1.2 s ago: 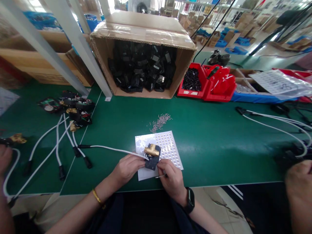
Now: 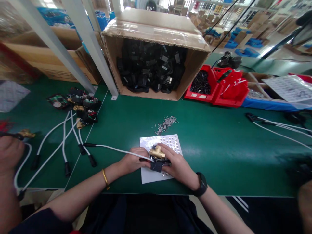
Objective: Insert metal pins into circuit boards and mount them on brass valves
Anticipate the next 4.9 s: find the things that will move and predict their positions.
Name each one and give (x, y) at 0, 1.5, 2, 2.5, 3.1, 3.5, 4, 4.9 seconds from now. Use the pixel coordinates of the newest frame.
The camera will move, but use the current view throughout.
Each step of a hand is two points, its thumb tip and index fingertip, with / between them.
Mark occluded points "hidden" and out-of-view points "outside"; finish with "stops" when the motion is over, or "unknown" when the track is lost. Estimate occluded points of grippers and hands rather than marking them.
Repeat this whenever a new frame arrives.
black valve assembly with brass fitting and white cable: (157, 158) (241, 135) (247, 130) (253, 124) (253, 124) (253, 124) hidden hidden
black valve assembly with brass fitting and white cable: (87, 118) (87, 118) (87, 118) (103, 126) (140, 144) (152, 174) (156, 163) (158, 157)
black tweezers: hidden hidden hidden (221, 148) (162, 150) (188, 156) (184, 152) (181, 141)
left hand: (153, 168)/(149, 162) (249, 136)/(250, 110) (77, 130)/(66, 122) (101, 131)/(97, 118) (145, 154)/(133, 134) (154, 196)/(160, 167) (161, 172)/(161, 143) (164, 166)/(164, 137)
right hand: (166, 165)/(157, 146) (226, 139)/(238, 134) unknown

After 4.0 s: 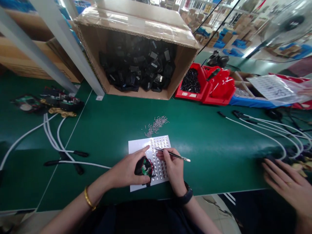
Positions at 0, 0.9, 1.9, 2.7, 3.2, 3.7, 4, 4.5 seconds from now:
black valve assembly with brass fitting and white cable: (145, 169) (148, 162) (146, 160) (146, 161) (138, 148) (139, 145) stops
black tweezers: (175, 155) (171, 143) (170, 143) (170, 143) (176, 144) (166, 148) (165, 147) (164, 147)
left hand: (149, 179)/(151, 147) (152, 173)/(153, 140) (152, 171)/(152, 141) (153, 172)/(153, 141) (143, 161)/(136, 140) (143, 157)/(135, 137) (145, 157)/(136, 135) (146, 156)/(137, 135)
right hand: (164, 149)/(163, 151) (160, 140)/(160, 142) (160, 140)/(159, 142) (160, 140)/(160, 142) (167, 141)/(167, 140) (157, 147)/(158, 148) (156, 144)/(156, 145) (154, 144)/(154, 144)

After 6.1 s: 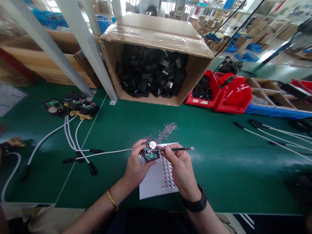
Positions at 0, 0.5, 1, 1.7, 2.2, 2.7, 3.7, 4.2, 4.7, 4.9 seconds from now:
black valve assembly with brass fitting and white cable: (151, 151) (150, 151) (150, 151) (148, 152) (148, 155) (153, 156) (160, 159) (151, 152) (151, 151) (158, 154)
black tweezers: (175, 150) (175, 150) (175, 150) (201, 140) (214, 136) hidden hidden (166, 155) (166, 155) (168, 151)
black plastic cover: hidden hidden hidden (163, 88) (202, 139) (209, 149) (169, 159) (154, 152) (153, 154) (160, 161)
left hand: (154, 160)/(146, 147) (154, 160)/(146, 147) (154, 159)/(149, 150) (151, 161)/(138, 140) (150, 161)/(148, 144) (156, 166)/(145, 141) (165, 168)/(161, 148) (155, 165)/(149, 142) (151, 149)/(148, 133) (154, 168)/(164, 158)
right hand: (166, 147)/(166, 149) (165, 147)/(164, 149) (164, 148)/(163, 149) (158, 91)/(162, 93) (211, 134)/(209, 134) (206, 147)/(215, 144) (169, 157)/(163, 147) (155, 160)/(156, 153) (151, 163)/(154, 151) (165, 159)/(159, 151)

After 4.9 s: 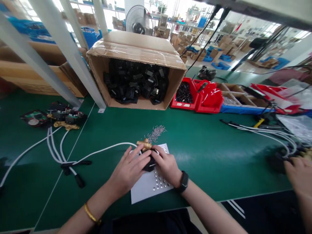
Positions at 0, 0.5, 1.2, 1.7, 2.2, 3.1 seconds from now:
black valve assembly with brass fitting and white cable: (148, 156) (149, 166) stops
black tweezers: (156, 152) (166, 179) (157, 139) (176, 149) (164, 165) (173, 133)
left hand: (144, 169)/(152, 158) (127, 156)/(130, 147) (144, 139)/(145, 139) (150, 151)/(150, 152) (150, 157)/(153, 155) (141, 146)/(141, 148)
right hand: (154, 160)/(148, 154) (170, 166)/(161, 160) (157, 143)/(156, 141) (168, 152)/(166, 148) (164, 162)/(158, 159) (171, 137)/(170, 139)

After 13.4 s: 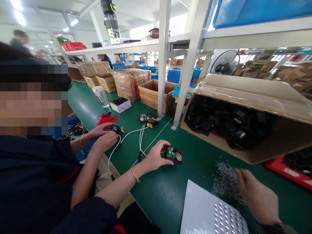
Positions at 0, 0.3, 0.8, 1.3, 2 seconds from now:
black valve assembly with brass fitting and white cable: (172, 154) (191, 180) (196, 196) (194, 191) (215, 225)
black tweezers: (257, 226) (257, 226) (257, 226) (252, 221) (256, 233)
left hand: (174, 166)/(170, 146) (187, 187)/(186, 164) (189, 222)/(195, 183) (196, 208)/(188, 176) outside/(226, 224)
right hand: (235, 171)/(235, 171) (201, 175)/(188, 171) (201, 188)/(202, 187) outside/(259, 225) (231, 210)/(231, 212)

